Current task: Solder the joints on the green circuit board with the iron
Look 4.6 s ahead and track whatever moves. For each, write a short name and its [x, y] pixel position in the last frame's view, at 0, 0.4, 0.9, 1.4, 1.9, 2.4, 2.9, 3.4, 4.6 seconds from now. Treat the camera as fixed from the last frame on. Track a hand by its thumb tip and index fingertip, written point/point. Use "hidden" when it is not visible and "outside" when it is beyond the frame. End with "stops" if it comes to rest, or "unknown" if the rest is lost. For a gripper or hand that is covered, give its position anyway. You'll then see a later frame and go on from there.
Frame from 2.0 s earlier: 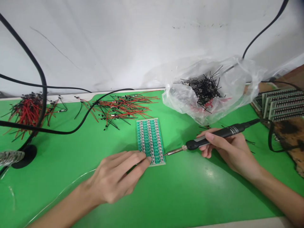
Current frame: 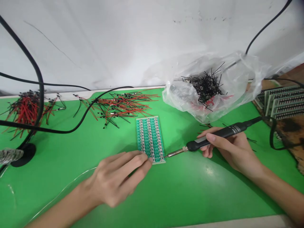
left hand: [141, 171]/[149, 163] [142, 173]/[150, 164] [141, 170]/[149, 163] [138, 171]/[147, 162] [138, 167]/[146, 161] [138, 165]/[146, 160] [139, 165]/[146, 160] [141, 170]/[148, 164] [141, 177]/[153, 168]
right hand: [206, 137]/[200, 138] [206, 136]/[200, 138] [205, 135]/[201, 140] [209, 131]/[204, 139] [205, 135]/[199, 137] [205, 136]/[199, 138] [205, 134]/[201, 140] [206, 138]/[200, 140] [206, 138]/[200, 140]

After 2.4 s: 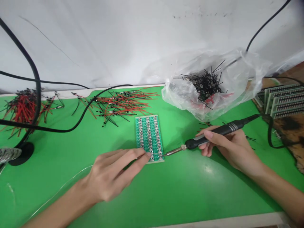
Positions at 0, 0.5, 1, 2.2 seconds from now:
left hand: [137, 164]/[146, 158] [138, 163]/[145, 158] [140, 169]/[147, 162] [140, 175]/[152, 167]

